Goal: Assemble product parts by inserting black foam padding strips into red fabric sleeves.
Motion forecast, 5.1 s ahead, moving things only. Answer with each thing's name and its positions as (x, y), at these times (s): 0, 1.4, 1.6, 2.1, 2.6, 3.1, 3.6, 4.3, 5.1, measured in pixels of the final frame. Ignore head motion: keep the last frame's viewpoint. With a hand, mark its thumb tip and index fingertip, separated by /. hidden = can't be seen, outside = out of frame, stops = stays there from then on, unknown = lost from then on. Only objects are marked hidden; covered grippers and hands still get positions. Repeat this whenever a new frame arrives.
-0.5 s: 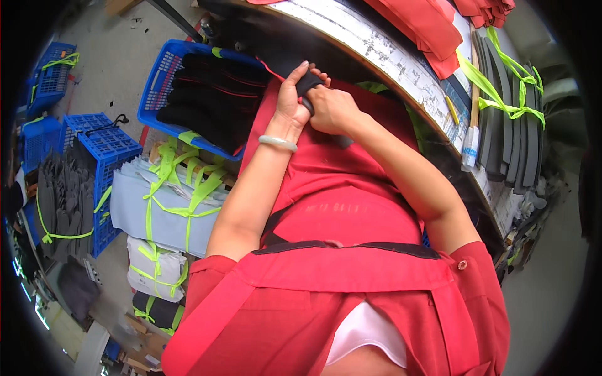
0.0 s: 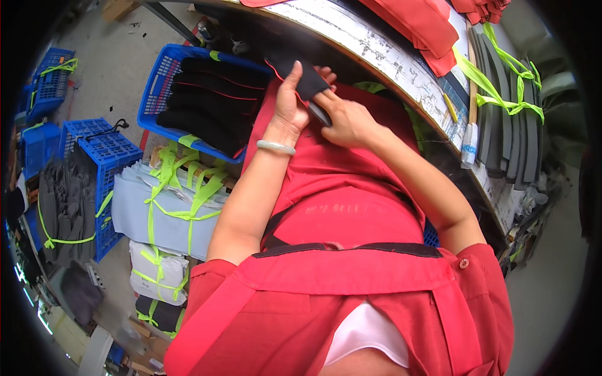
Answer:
black and red fabric sleeve: (287, 64) (282, 66) (285, 63) (284, 66) (246, 66) (307, 46) (304, 34) (212, 75) (225, 64)
dark gray foam padding strip: (319, 114) (304, 107) (302, 99) hidden hidden hidden hidden hidden hidden
left hand: (297, 62)/(317, 68) (299, 71)/(306, 69) (297, 64)/(316, 65) (299, 71)/(308, 67) (280, 115)/(289, 108) (311, 155)/(325, 175) (273, 107)/(288, 102) (268, 88)/(273, 82) (292, 125)/(295, 112)
right hand: (328, 126)/(311, 96) (320, 109)/(306, 96) (321, 105)/(309, 93) (310, 103)/(301, 95) (287, 87)/(282, 76) (287, 79)/(279, 85) (287, 53)/(278, 57) (297, 110)/(305, 95) (295, 111)/(301, 106)

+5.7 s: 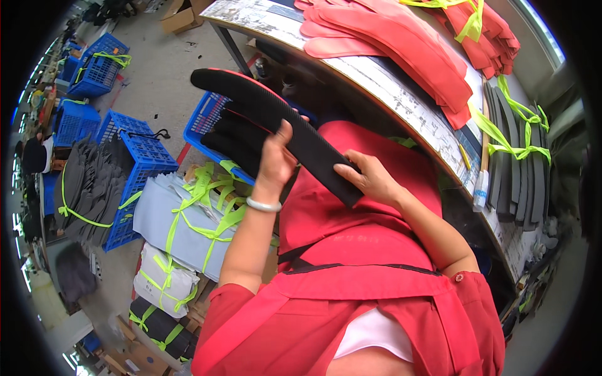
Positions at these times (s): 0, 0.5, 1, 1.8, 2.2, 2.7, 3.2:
black and red fabric sleeve: (287, 122) (286, 133) (291, 137) (362, 142) (387, 178) (396, 193) (398, 194)
left hand: (289, 122)/(298, 118) (267, 103)/(266, 101) (255, 95)/(257, 96) (333, 114)/(333, 110) (345, 131)/(345, 127) (357, 148)/(359, 147) (343, 143)/(344, 140)
right hand: (338, 168)/(343, 166) (353, 178)/(358, 178) (357, 185)/(361, 183) (367, 132)/(366, 129) (362, 134)/(364, 138) (354, 135)/(356, 142) (351, 139)/(349, 144)

